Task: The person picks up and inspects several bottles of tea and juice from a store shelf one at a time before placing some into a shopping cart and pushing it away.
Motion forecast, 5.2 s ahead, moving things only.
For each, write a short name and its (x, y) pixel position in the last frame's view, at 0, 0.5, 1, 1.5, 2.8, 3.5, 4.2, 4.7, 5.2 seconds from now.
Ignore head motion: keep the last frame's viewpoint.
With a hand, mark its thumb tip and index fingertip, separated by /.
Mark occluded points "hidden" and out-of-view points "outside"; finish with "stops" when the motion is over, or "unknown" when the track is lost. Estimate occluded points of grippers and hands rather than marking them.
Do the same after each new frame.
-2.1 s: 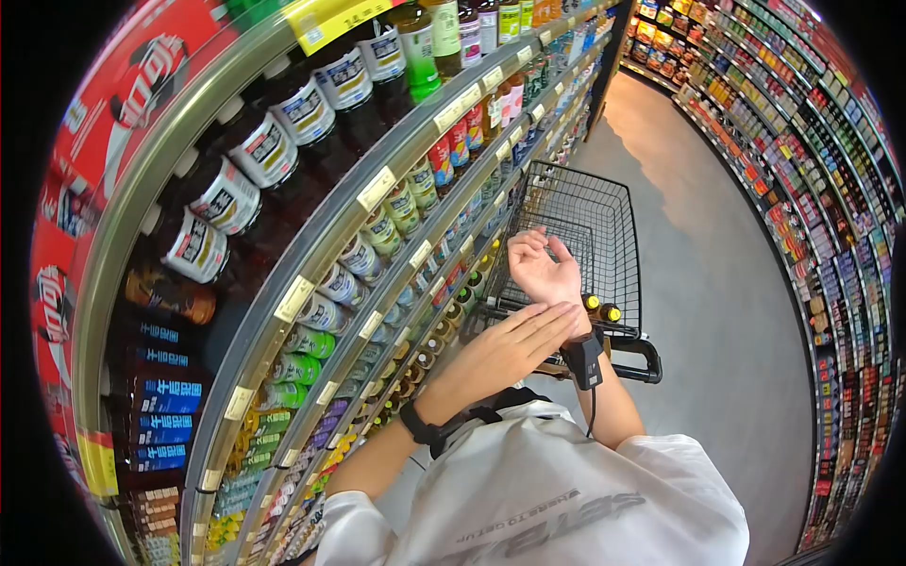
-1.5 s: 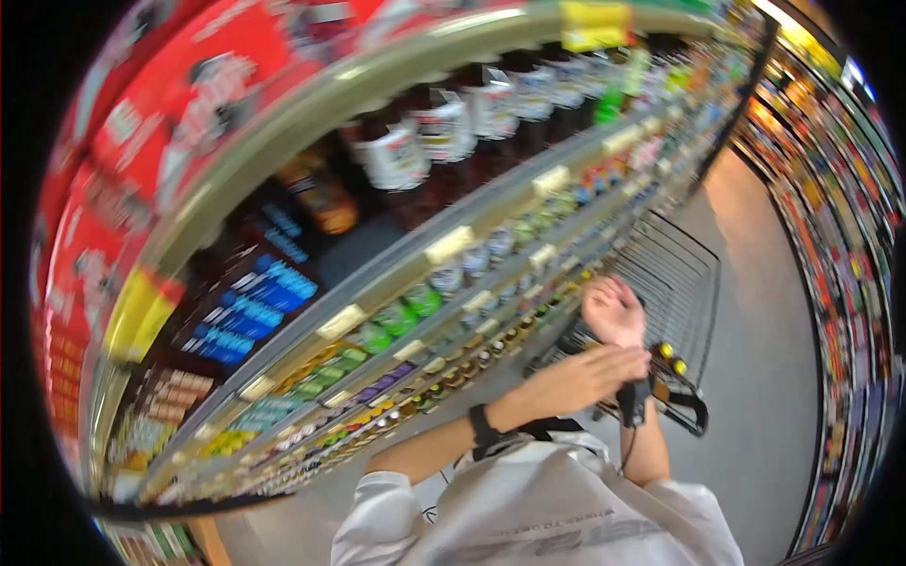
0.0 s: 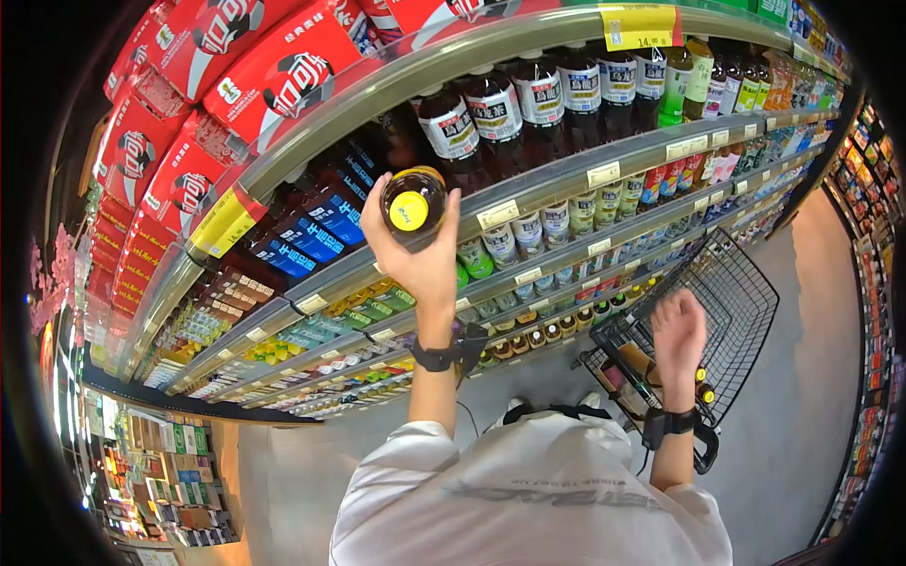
yellow-capped iced tea bottle: (413, 202) (545, 274) (513, 297) (443, 302) (624, 290) (714, 310) (721, 343) (733, 358) (713, 363)
left hand: (453, 195)/(386, 178) (573, 281)/(524, 211) (524, 330)/(486, 235) (420, 301)/(401, 249) (642, 281)/(645, 235) (750, 321)/(757, 278) (720, 363)/(742, 297) (631, 269)/(632, 243) (521, 247)/(515, 232)
right hand: (692, 296)/(682, 306) (552, 354)/(561, 299) (505, 377)/(524, 320) (468, 348)/(477, 302) (628, 354)/(653, 307) (721, 352)/(747, 314) (748, 330)/(752, 331) (733, 354)/(741, 352) (719, 360)/(730, 355)

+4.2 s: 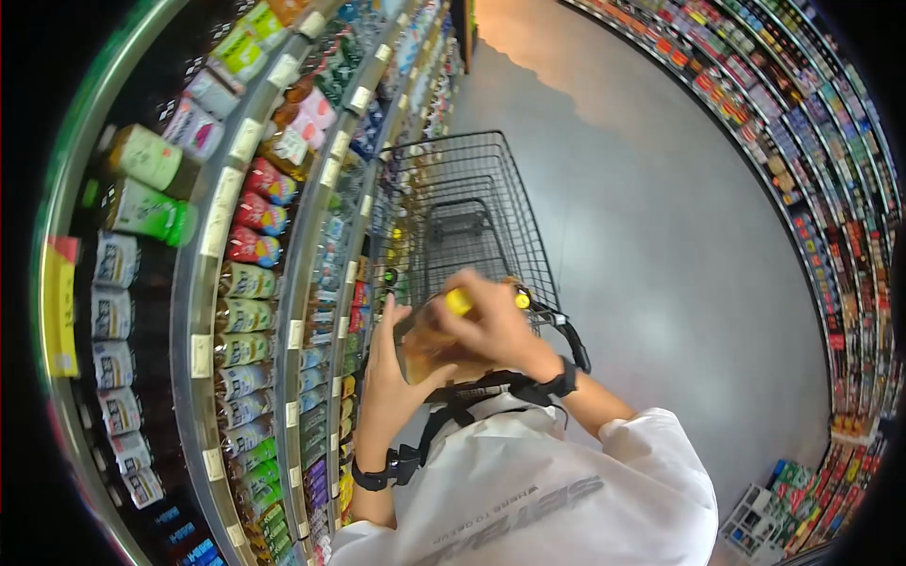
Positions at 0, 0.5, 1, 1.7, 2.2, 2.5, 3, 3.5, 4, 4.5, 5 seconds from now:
yellow-capped iced tea bottle: (436, 333) (498, 257) (496, 264) stops
yellow-capped iced tea bottle: hidden hidden hidden hidden hidden (158, 488) (222, 546) (262, 464) (286, 423) (291, 439) (344, 452)
left hand: (448, 367)/(389, 295) (282, 418)/(259, 397) (233, 501)/(221, 495) (132, 486)/(121, 496) (121, 473)/(112, 479) (162, 496)/(149, 512) (227, 564)/outside (237, 522)/(215, 503) (279, 502)/(216, 482) (290, 495)/(223, 472) (350, 503)/(266, 473)
right hand: (437, 307)/(449, 293) (495, 255)/(501, 242) (498, 255)/(505, 236) (499, 242)/(502, 222) (492, 265)/(493, 246) (465, 278)/(463, 262) (326, 422)/(314, 410) (290, 504)/(274, 463) (307, 446)/(297, 415) (300, 481)/(273, 444) (308, 464)/(317, 455)

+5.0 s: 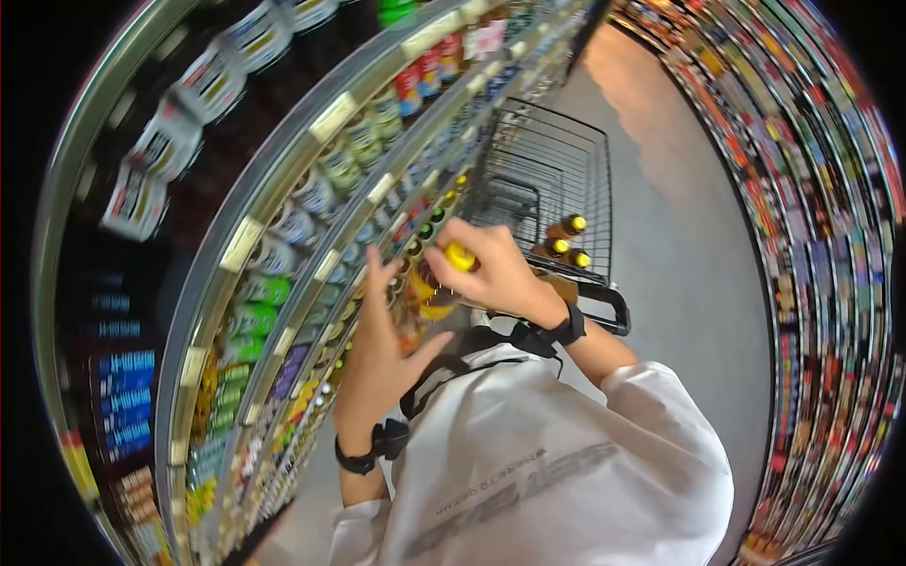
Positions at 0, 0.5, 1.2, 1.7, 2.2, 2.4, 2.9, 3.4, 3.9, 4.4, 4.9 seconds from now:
yellow-capped iced tea bottle: (432, 290) (554, 190) (540, 217) (554, 191) (581, 232) (584, 260) (554, 233) (536, 184) (530, 219) (529, 231) (476, 261)
left hand: (441, 333)/(369, 246) (361, 308)/(330, 257) (364, 297)/(339, 256) (400, 282)/(390, 249) (550, 276)/(533, 197) (561, 300)/(549, 226) (525, 280)/(515, 214) (292, 322)/(278, 296) (257, 331)/(245, 313) (240, 320)/(230, 303) (184, 396)/(176, 388)
right hand: (432, 258)/(449, 252) (558, 186)/(568, 178) (540, 221)/(543, 207) (552, 191)/(566, 183) (589, 214)/(584, 201) (585, 235)/(584, 218) (544, 216)/(559, 209) (538, 176)/(549, 167) (536, 217)/(541, 203) (543, 219)/(547, 205) (518, 182)/(516, 173)

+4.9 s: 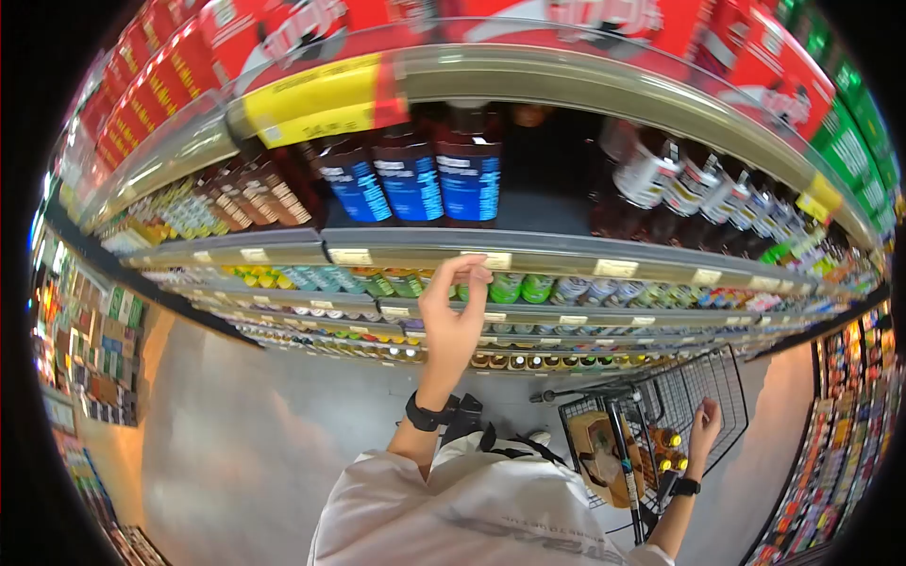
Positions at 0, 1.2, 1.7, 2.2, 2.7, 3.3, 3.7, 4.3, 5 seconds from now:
left hand: (478, 272)/(482, 260) (339, 251)/(302, 217) (350, 232)/(323, 188) (368, 219)/(334, 176) (387, 206)/(351, 167) (384, 189)/(362, 163) (379, 180)/(356, 153) stops
right hand: (702, 407)/(705, 401) (535, 230)/(530, 197) (556, 170)/(544, 159) (549, 133)/(535, 119) (537, 103)/(515, 101) (520, 87)/(506, 90) (521, 81)/(505, 79) (517, 87)/(500, 84) (517, 86)/(492, 89)

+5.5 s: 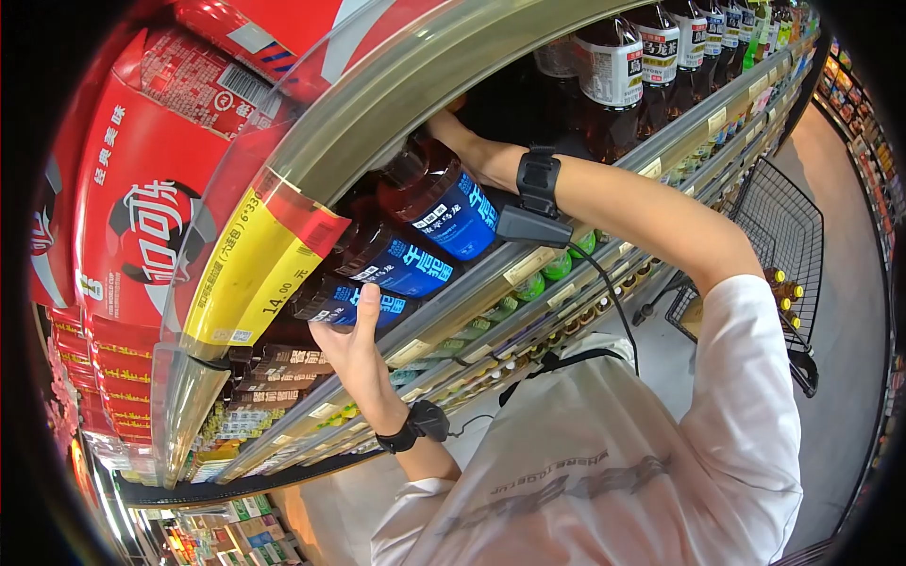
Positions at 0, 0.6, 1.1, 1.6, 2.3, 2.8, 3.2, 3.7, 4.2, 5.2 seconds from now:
blue-label dark tea bottle: (447, 208) (444, 213) (445, 212) (463, 212) (477, 205) (464, 211) (437, 233) stops
blue-label dark tea bottle: (396, 260) (396, 260) (390, 267) (395, 270) (406, 266) (401, 264) (390, 268) (387, 274) (385, 275) (397, 266)
blue-label dark tea bottle: (354, 303) (345, 308) (343, 309) (338, 318) (336, 316) (349, 307) (348, 308) (341, 314) (339, 316) (352, 315)
left hand: (365, 285)/(326, 275) (368, 290)/(322, 278) (369, 291)/(322, 280) (366, 294)/(319, 278) (373, 296)/(318, 278) (382, 302)/(310, 285) (383, 300)/(296, 287) (359, 310)/(304, 299) (359, 333)/(308, 320) (336, 322)/(322, 309)
right hand: (411, 88)/(385, 102) (407, 86)/(386, 118) (404, 100)/(386, 131) (398, 122)/(388, 149) (405, 118)/(397, 140) (506, 100)/(465, 104) (453, 253)/(450, 195) (452, 262)/(455, 182) (459, 268)/(455, 183) (456, 216)/(462, 209)

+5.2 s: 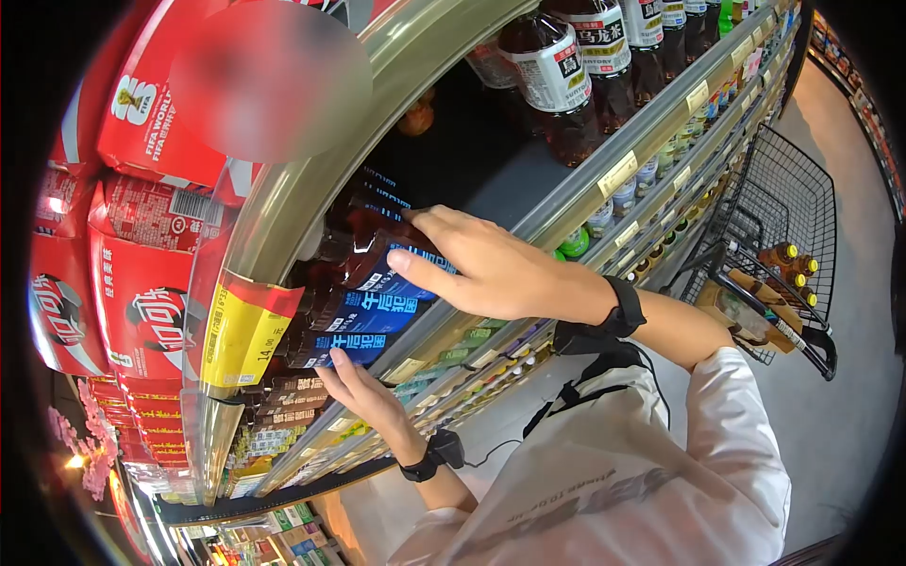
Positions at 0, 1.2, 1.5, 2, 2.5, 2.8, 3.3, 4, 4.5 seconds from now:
yellow-capped iced tea bottle: (416, 116) (414, 105) (417, 118) (423, 151) (435, 212) (507, 283) (599, 403) (785, 406) (771, 434)
left hand: (329, 353)/(321, 339) (331, 392)/(290, 385) (335, 398)/(289, 391) (334, 401)/(298, 390) (355, 412)/(338, 400) (440, 396)/(435, 396) (609, 373)/(593, 338) (800, 383)/(776, 350) (793, 452)/(784, 404)
right hand: (400, 260)/(420, 242) (399, 146)/(382, 113) (381, 125)/(369, 109) (425, 155)/(411, 134) (458, 197)/(433, 191) (557, 334)/(538, 283) (640, 442)/(655, 397) (761, 398)/(792, 345) (754, 408)/(780, 366)

